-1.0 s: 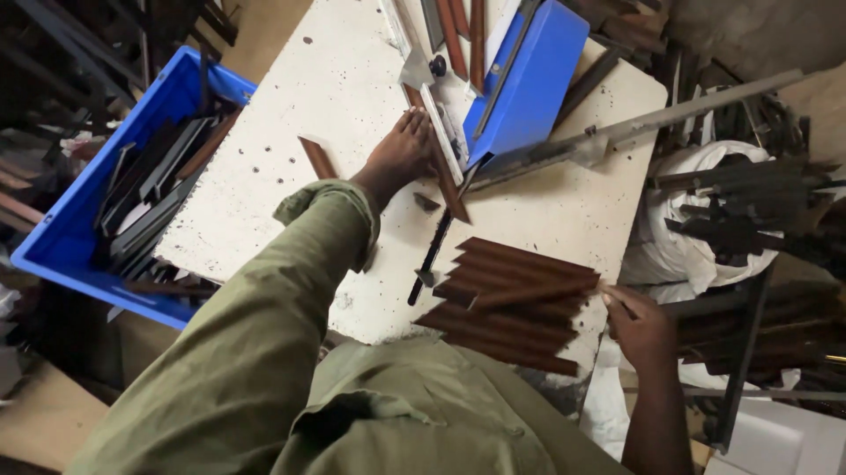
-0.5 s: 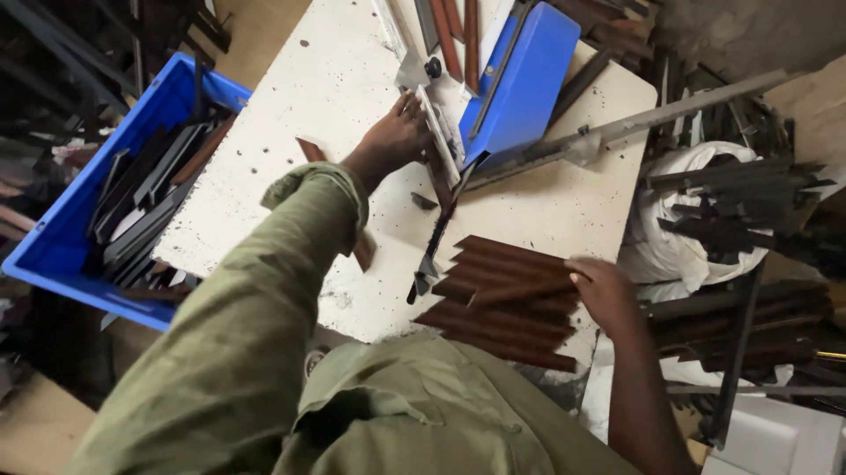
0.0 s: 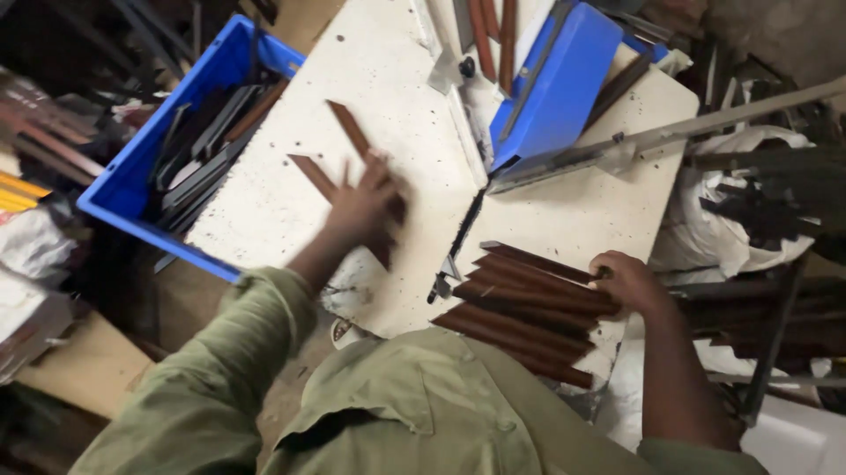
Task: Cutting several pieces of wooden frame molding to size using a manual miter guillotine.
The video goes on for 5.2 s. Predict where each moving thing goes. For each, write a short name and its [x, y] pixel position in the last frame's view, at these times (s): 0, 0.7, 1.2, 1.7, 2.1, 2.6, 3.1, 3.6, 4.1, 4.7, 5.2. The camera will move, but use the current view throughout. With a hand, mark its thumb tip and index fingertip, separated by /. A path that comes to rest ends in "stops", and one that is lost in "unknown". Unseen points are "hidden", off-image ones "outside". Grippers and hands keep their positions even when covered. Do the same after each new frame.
brown wooden molding strip: [366, 156] [279, 175] stops
brown wooden molding strip: [538, 263] [456, 181] [464, 138] [471, 120] [390, 172] [296, 172] stops
brown wooden molding strip: [539, 278] [539, 278] [539, 278] [539, 278] [539, 278] [438, 192] [462, 168] [465, 118] [437, 153] [315, 195] [315, 195]
brown wooden molding strip: [531, 289] [531, 289] [531, 289] [531, 289] [531, 289] [531, 289] [531, 289] [531, 289] [531, 289] [455, 210] [455, 158]
white sliding cutter table with blue guard: [447, 191] [447, 191] [438, 170] [447, 155] [442, 186] [442, 186] [454, 196] [448, 155] [442, 171] [440, 190] [445, 188]
left hand: [388, 226]/[405, 179] [440, 188]/[449, 156] [455, 173]/[456, 118] [466, 157]/[465, 100] [382, 167]/[398, 158] [436, 217]/[434, 186] [450, 162]/[457, 139] [468, 123]/[462, 85] [434, 142]/[449, 142] [422, 223]/[429, 191] [441, 150]/[452, 122]
right hand: [590, 284]/[594, 274] [517, 253]/[520, 238] [584, 286]/[586, 273] [585, 281]/[587, 268] [588, 308]/[587, 287] [501, 230]/[497, 209] [619, 336]/[622, 324] [620, 310]/[620, 297] [591, 282]/[593, 264] [514, 242]/[515, 228] [594, 308]/[596, 296]

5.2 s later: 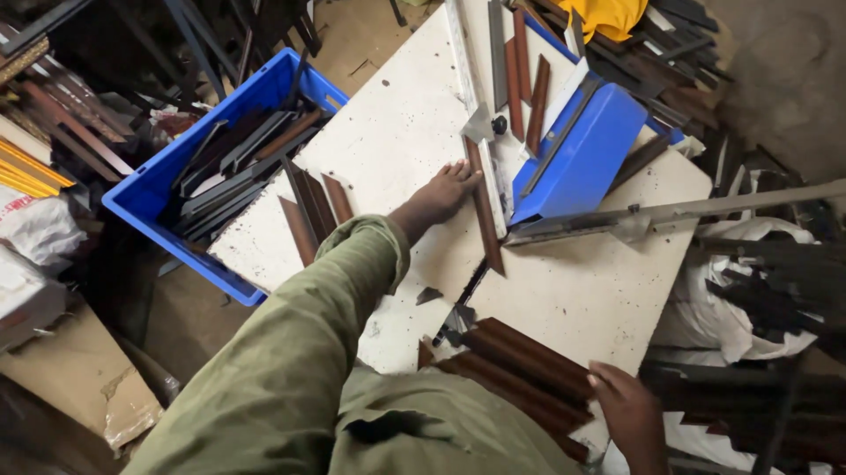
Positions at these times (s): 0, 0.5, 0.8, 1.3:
brown wooden molding strip: [484, 206] [495, 176] [493, 178] [406, 220]
white sliding cutter table with blue guard: [463, 231] [473, 206] [474, 210] [461, 224]
left hand: [463, 193]/[478, 168] [490, 196]/[495, 147] [489, 196]/[497, 164] [408, 221]/[412, 219]
right hand: [593, 378]/[596, 365] [613, 367]/[614, 354] [597, 365]/[603, 341] [602, 367]/[610, 359]

